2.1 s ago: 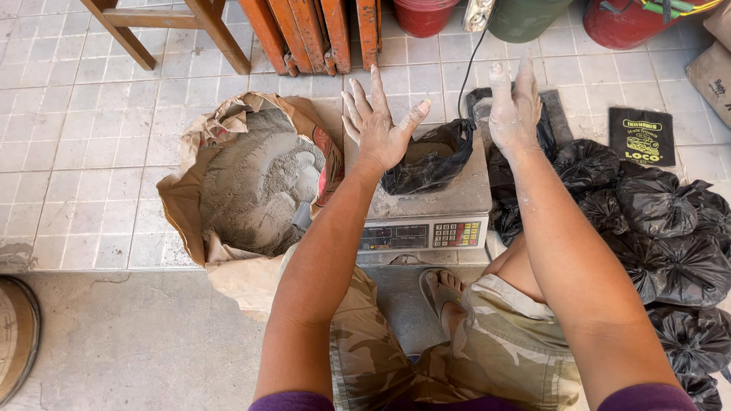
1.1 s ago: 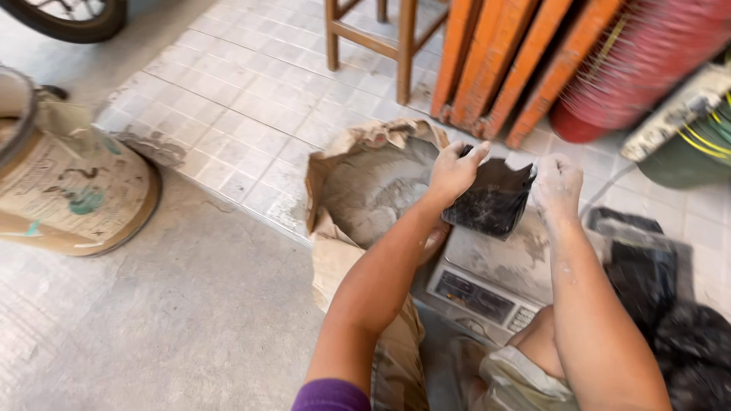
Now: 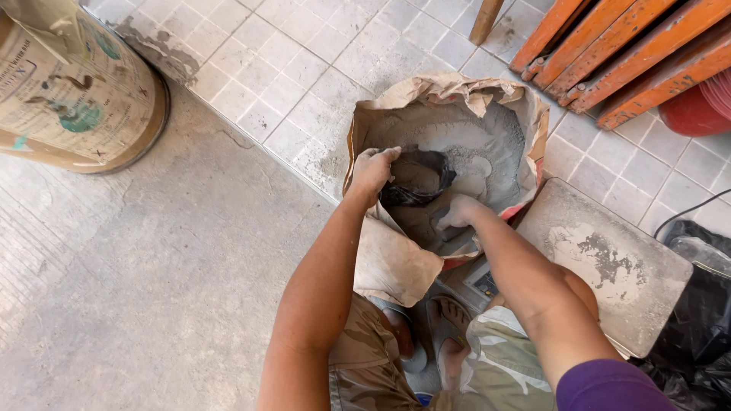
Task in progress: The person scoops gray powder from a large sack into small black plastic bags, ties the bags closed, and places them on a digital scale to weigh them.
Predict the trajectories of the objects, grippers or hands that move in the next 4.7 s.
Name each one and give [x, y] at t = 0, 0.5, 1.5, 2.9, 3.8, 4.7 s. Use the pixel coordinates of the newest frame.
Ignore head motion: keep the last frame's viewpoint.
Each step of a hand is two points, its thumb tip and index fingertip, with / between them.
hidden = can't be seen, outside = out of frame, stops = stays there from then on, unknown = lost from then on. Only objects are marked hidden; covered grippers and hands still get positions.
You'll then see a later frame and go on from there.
small black plastic bag: [413, 178] [417, 183] [397, 190] [393, 190] [407, 184] [417, 179]
gray plastic scoop cup: [443, 223] [473, 180] [417, 166] [403, 174] [441, 155] [454, 197]
left hand: [400, 150]/[394, 157] [403, 155]/[396, 161] [396, 167]/[392, 168] [394, 169]/[390, 174] [393, 167]/[389, 164] [402, 147]/[407, 141]
right hand: [437, 230]/[452, 212] [469, 207]/[463, 183] [409, 180]/[428, 157] [395, 184]/[414, 165] [451, 154]/[458, 147] [438, 159]/[435, 167]

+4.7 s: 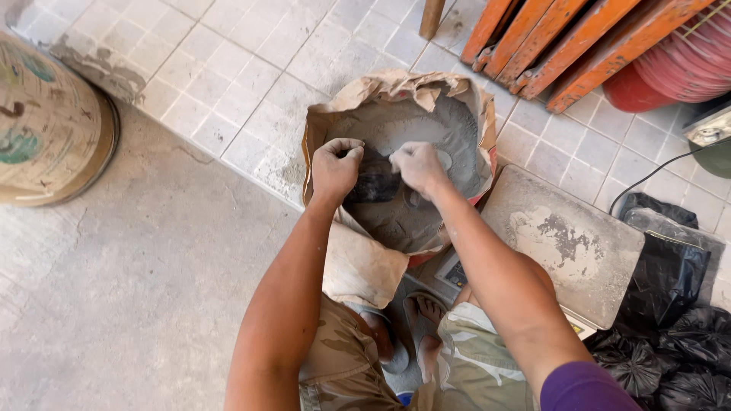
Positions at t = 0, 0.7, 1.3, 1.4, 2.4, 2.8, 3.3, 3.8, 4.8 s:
small black plastic bag: [373, 179] [528, 204] [619, 252] [611, 252] [621, 261] [613, 254] [611, 263] [569, 251] [580, 260]
left hand: [356, 149]/[360, 143] [530, 120]/[532, 124] [654, 198]/[653, 196] [645, 207]/[643, 203] [640, 242]/[627, 196] [610, 238]/[595, 209] [631, 254]/[622, 247] [608, 223]/[619, 216] [628, 227]/[610, 222]
right hand: [395, 158]/[393, 165] [589, 178]/[590, 198] [695, 245]/[687, 249] [683, 250]/[676, 255] [667, 254]/[684, 253] [663, 262]/[659, 260] [644, 245]/[648, 231] [598, 229]/[606, 220] [607, 244]/[612, 236]

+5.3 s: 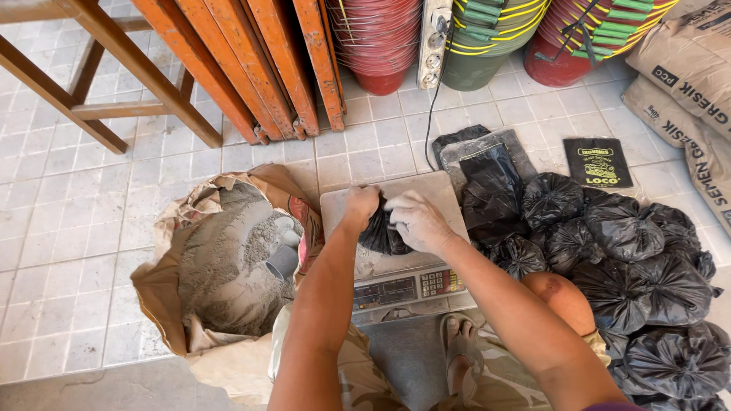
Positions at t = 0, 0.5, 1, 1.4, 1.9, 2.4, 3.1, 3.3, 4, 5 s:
small black plastic bag: [384, 229] [394, 224] [387, 230] [393, 232] [387, 234] [383, 229] [400, 235] [452, 234] [651, 257] [681, 286]
left hand: [380, 185]/[378, 193] [368, 188]/[373, 196] [393, 193]/[395, 193] [393, 212]/[394, 191] [396, 199]/[394, 199] [354, 186]/[352, 187] [408, 210]/[394, 206] [491, 199]/[478, 199] [703, 252]/[675, 231] [657, 225]/[621, 209]
right hand: [399, 222]/[395, 225] [408, 242]/[408, 239] [378, 202]/[375, 199] [390, 195]/[389, 190] [402, 213]/[399, 208] [399, 249]/[405, 242] [410, 224]/[409, 217] [465, 218]/[465, 215] [685, 260]/[688, 252] [623, 230]/[632, 229]

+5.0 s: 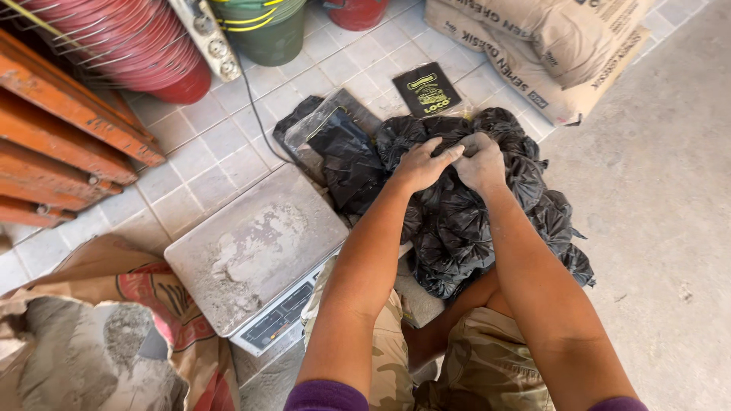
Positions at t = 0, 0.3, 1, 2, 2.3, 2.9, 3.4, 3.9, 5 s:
small black plastic bag: hidden hidden [360, 173] [396, 151] [399, 142] [224, 173] [18, 368] outside [81, 394]
left hand: [463, 147]/[440, 138] [413, 144]/[395, 138] [356, 197]/[359, 185] [395, 170]/[380, 145] [392, 153]/[386, 137] [202, 178]/[193, 166] outside outside [39, 385]/[39, 382]
right hand: [452, 153]/[460, 148] [413, 148]/[422, 145] [380, 200]/[377, 203] [408, 111]/[404, 118] [406, 103]/[407, 100] [225, 175]/[230, 145] [19, 363]/[25, 329] outside [22, 403]/[37, 381]

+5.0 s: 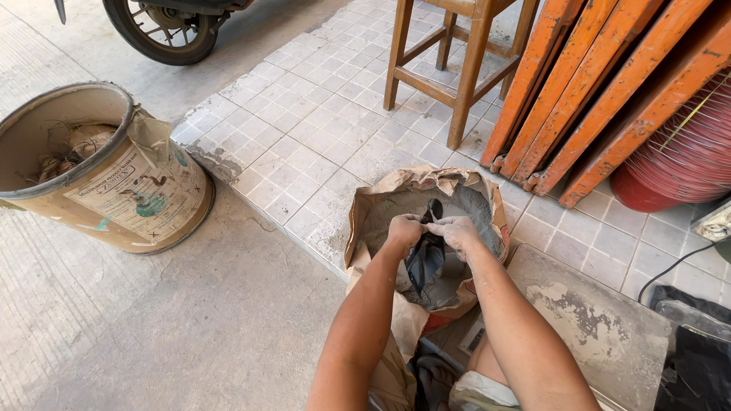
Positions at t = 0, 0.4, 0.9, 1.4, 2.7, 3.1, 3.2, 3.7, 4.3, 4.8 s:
left hand: [427, 225]/[424, 222] [421, 225]/[413, 226] [405, 240]/[410, 209] [412, 235]/[412, 231] [414, 231]/[416, 226] [405, 232]/[408, 229] [395, 231]/[405, 235] [396, 236]/[404, 235] [391, 239]/[405, 231] [393, 235]/[403, 216]
right hand: [425, 224]/[431, 224] [451, 228]/[446, 227] [441, 223]/[442, 223] [420, 240]/[424, 242] [444, 246]/[436, 235] [430, 250]/[438, 238] [439, 246]/[436, 239] [435, 248]/[436, 247] [445, 253]/[439, 230] [446, 253]/[443, 225]

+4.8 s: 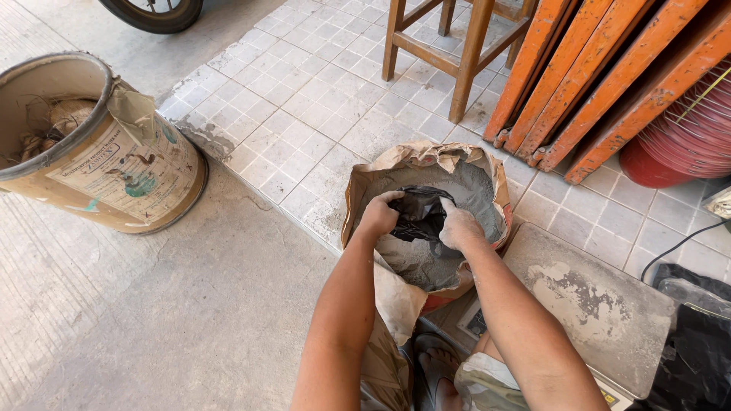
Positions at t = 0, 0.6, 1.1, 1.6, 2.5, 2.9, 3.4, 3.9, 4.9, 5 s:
gray plastic scoop cup: hidden hidden [445, 247] [451, 226] [446, 267] [431, 282] [418, 252] [407, 224] [434, 198] [439, 211]
small black plastic bag: [419, 213] [419, 218] [408, 216] [417, 201] [424, 216] [420, 226] [414, 221] [400, 223] [393, 224] [393, 222]
left hand: [391, 213]/[402, 193] [387, 217]/[392, 209] [383, 207]/[391, 201] [388, 208]/[395, 193] [394, 212]/[404, 198] [396, 225]/[402, 209] [384, 224]/[391, 204] [384, 229]/[390, 206] [368, 220]/[371, 201] [369, 217]/[373, 200]
right hand: [447, 231]/[444, 201] [445, 233]/[434, 219] [435, 248]/[450, 237] [445, 239]/[448, 227] [436, 267]/[442, 258] [420, 280]/[427, 277] [424, 248]/[427, 246] [407, 224]/[426, 211] [426, 205]/[451, 189] [428, 221]/[454, 200]

